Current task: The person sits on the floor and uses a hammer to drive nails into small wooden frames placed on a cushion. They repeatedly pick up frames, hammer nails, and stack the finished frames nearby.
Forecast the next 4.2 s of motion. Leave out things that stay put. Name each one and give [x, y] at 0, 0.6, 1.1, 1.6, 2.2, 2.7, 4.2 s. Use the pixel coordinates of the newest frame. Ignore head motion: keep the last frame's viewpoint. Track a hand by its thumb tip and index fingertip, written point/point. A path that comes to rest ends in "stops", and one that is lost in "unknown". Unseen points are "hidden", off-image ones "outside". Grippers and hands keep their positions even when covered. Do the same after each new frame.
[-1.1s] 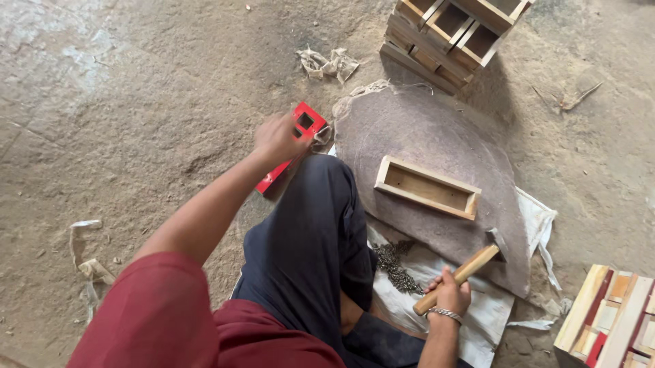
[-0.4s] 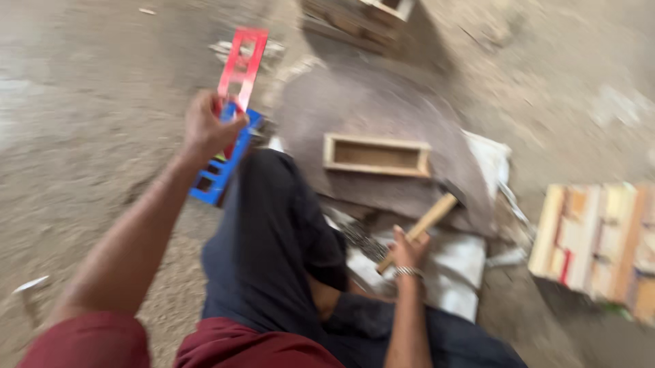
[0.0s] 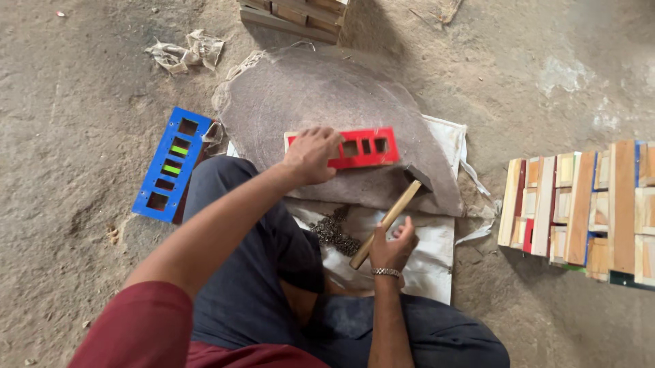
red plastic plate with rectangular cutouts: [344, 149] [332, 150] [329, 155] [326, 155] [325, 150] stops
left hand: [334, 170]/[341, 133] [300, 158]/[278, 131] [277, 165]/[283, 110] [275, 157]/[283, 126] [292, 159]/[277, 133] [292, 157]/[281, 137] [347, 237]/[345, 232]
right hand: [379, 221]/[410, 214] [360, 182]/[391, 150] [363, 190]/[384, 139] [371, 190]/[368, 140] [354, 182]/[393, 141] [345, 179]/[389, 142] [380, 237]/[380, 235]

